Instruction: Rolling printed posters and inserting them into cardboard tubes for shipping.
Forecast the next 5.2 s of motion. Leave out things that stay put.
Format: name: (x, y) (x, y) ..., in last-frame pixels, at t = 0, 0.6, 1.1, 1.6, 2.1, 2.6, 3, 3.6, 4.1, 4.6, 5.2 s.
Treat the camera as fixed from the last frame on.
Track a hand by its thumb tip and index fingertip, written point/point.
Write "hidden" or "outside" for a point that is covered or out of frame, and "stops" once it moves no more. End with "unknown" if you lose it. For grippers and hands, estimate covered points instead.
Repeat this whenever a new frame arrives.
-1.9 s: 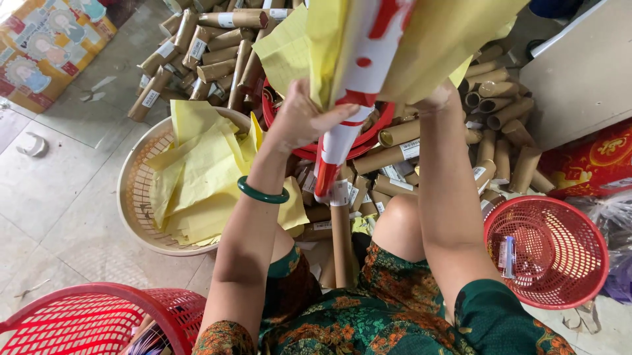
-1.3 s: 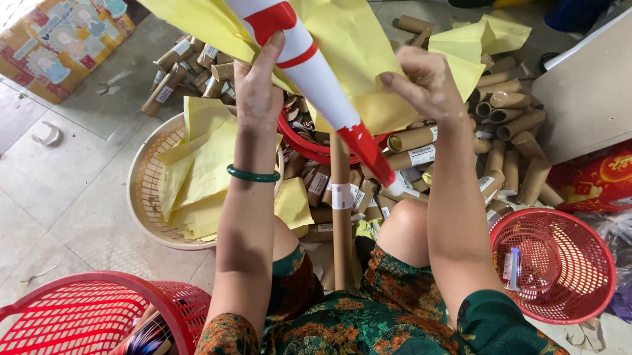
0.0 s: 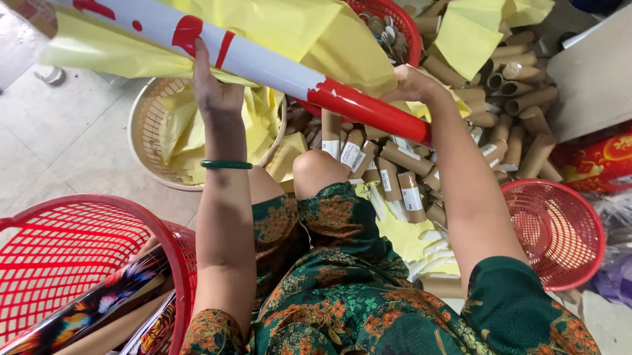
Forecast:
red and white rolled poster: (272, 71) (302, 111) (331, 121) (312, 132) (313, 130) (308, 127) (309, 132) (309, 111) (300, 88) (311, 81) (324, 83)
large yellow backing paper sheet: (267, 35) (322, 83) (339, 95) (319, 111) (311, 117) (307, 123) (307, 124) (308, 103) (318, 85) (327, 73) (343, 72)
left hand: (197, 44)/(209, 30) (217, 81)/(230, 76) (246, 105)/(258, 98) (242, 114)/(254, 112) (260, 112)/(270, 108) (255, 115)/(267, 112) (266, 112)/(266, 110) (283, 94)/(277, 88) (264, 59)/(268, 51) (251, 59)/(260, 53) (274, 49)/(281, 45)
right hand: (381, 103)/(375, 84) (433, 91)/(435, 86) (465, 111)/(465, 110) (451, 124)/(455, 102) (302, 131)/(300, 84) (317, 146)/(311, 113) (314, 146)/(310, 119) (312, 125)/(307, 93) (322, 107)/(312, 75) (411, 98)/(439, 81) (432, 167)/(445, 144)

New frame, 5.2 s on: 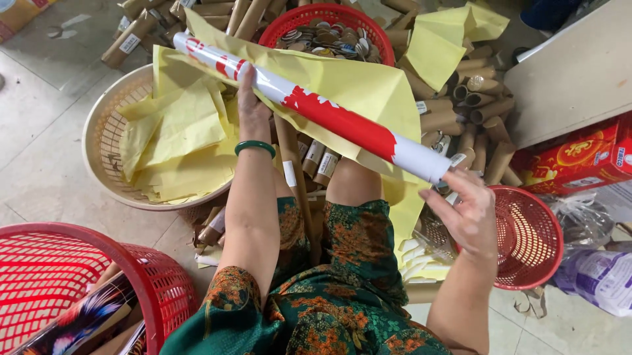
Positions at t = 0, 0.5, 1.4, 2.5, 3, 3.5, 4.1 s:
red and white rolled poster: (306, 104) (307, 99) (320, 87) (309, 74) (302, 65) (295, 97) (303, 117)
large yellow backing paper sheet: (321, 89) (337, 92) (351, 67) (344, 64) (338, 54) (336, 89) (346, 118)
left hand: (249, 65)/(256, 61) (258, 43)/(268, 45) outside/(267, 1) outside/(259, 12) (261, 3)/(267, 7) (259, 22)/(265, 26) (278, 61)/(281, 64)
right hand: (423, 192)/(434, 169) (400, 221)/(408, 194) (385, 217)/(394, 186) (389, 213)/(397, 173) (400, 215)/(400, 180) (438, 120)/(445, 70) (418, 182)/(407, 165)

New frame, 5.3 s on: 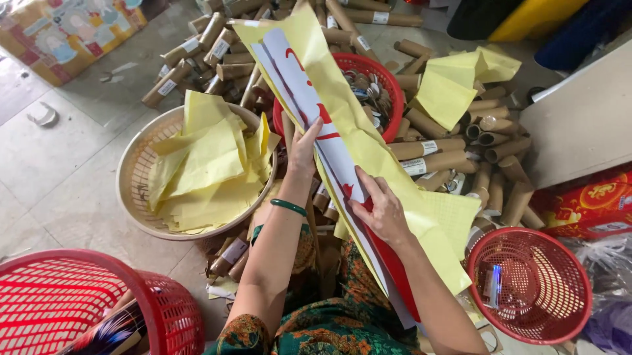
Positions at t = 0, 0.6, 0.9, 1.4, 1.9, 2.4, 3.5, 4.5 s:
red and white rolled poster: (338, 163) (352, 178) (351, 162) (353, 155) (361, 145) (361, 159) (313, 93) (347, 193)
large yellow backing paper sheet: (370, 158) (387, 174) (382, 163) (373, 146) (379, 133) (381, 171) (359, 99) (368, 185)
torn yellow paper piece: (449, 217) (436, 258) (462, 209) (438, 214) (460, 237) (449, 241) (458, 237) (459, 202)
left hand: (317, 118)/(316, 108) (327, 105)/(328, 97) (323, 84)/(315, 77) (314, 72)/(319, 68) (334, 63)/(343, 57) (369, 124)/(371, 121) (303, 63)/(308, 62) (328, 163)/(327, 159)
right hand: (352, 203)/(359, 167) (407, 191)/(426, 166) (408, 210)/(402, 197) (385, 230)/(393, 202) (389, 189)/(385, 183) (373, 165)/(366, 167) (519, 223)/(510, 222) (372, 220)/(373, 200)

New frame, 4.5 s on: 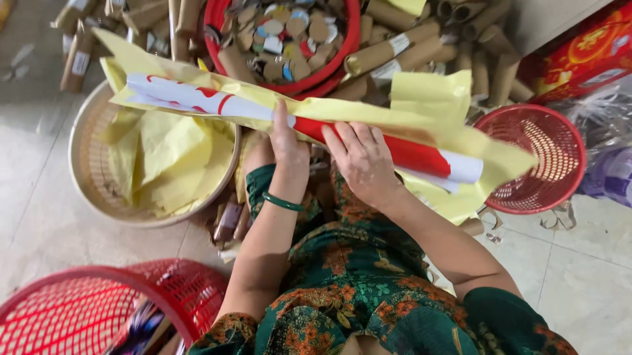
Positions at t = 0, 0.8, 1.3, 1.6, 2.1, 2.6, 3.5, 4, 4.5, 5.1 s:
red and white rolled poster: (306, 128) (291, 155) (276, 157) (277, 164) (277, 171) (321, 150) (272, 164) hidden hidden hidden
large yellow backing paper sheet: (326, 111) (288, 133) (283, 143) (283, 155) (285, 159) (288, 157) (280, 166) (294, 167) (297, 168) (290, 149)
left hand: (278, 101)/(278, 96) (339, 202)/(336, 177) (335, 182)/(323, 157) (336, 185)/(321, 161) (333, 189)/(317, 163) (328, 166)/(306, 157) (333, 170)/(314, 164) (282, 180)/(286, 157) (292, 184)/(290, 157) (347, 162)/(343, 161)
right hand: (336, 151)/(329, 129) (354, 172)/(361, 171) (353, 176)/(372, 175) (383, 169)/(399, 170) (348, 156)/(356, 147) (406, 164)/(410, 143) (387, 166)/(397, 146) (352, 174)/(347, 156) (357, 177)/(353, 154) (349, 162)/(349, 138)

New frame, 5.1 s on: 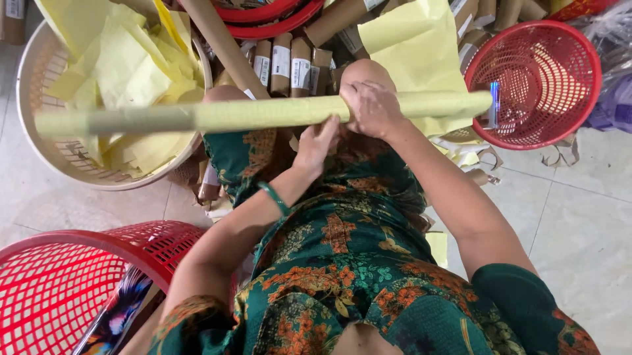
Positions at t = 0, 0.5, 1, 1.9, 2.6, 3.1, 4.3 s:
large yellow backing paper sheet: (276, 112) (221, 13) (190, 24) (238, 23) (187, 28) (166, 28) (54, 15)
long cardboard tube: (237, 69) (237, 69) (237, 69) (237, 69) (237, 69) (237, 69) (292, 38)
left hand: (343, 124)/(338, 123) outside outside (177, 4)/(183, 7) (160, 7)/(168, 7) (161, 8)/(167, 7) outside
right hand: (344, 123)/(344, 95) (313, 40)/(302, 14) (321, 64)/(331, 18) (318, 25)/(307, 18) (351, 22)/(359, 21) (347, 46)/(348, 35) (299, 85)/(298, 33)

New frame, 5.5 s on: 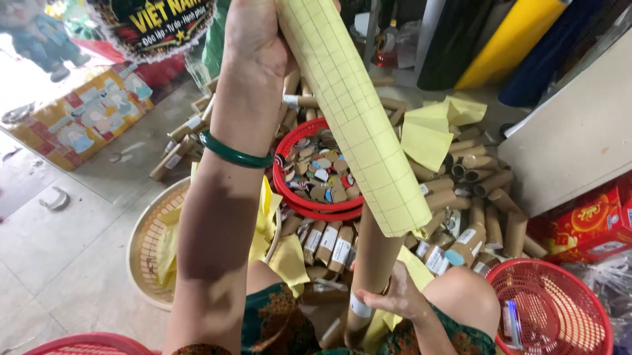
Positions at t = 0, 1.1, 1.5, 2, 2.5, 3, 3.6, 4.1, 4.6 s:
large yellow backing paper sheet: hidden (316, 16) (333, 34) (340, 46) (350, 82) (346, 98) (347, 100) (347, 108) (349, 102)
long cardboard tube: (373, 266) (360, 264) (358, 268) (361, 272) (366, 267) (355, 272) (356, 272) (354, 277) (357, 265)
right hand: (362, 297)/(357, 270) (357, 297)/(350, 274) (352, 294)/(347, 265) (353, 282)/(353, 246) (356, 267)/(358, 229) (349, 281)/(344, 233) (345, 281)/(344, 238) (349, 297)/(337, 259) (348, 268)/(351, 232)

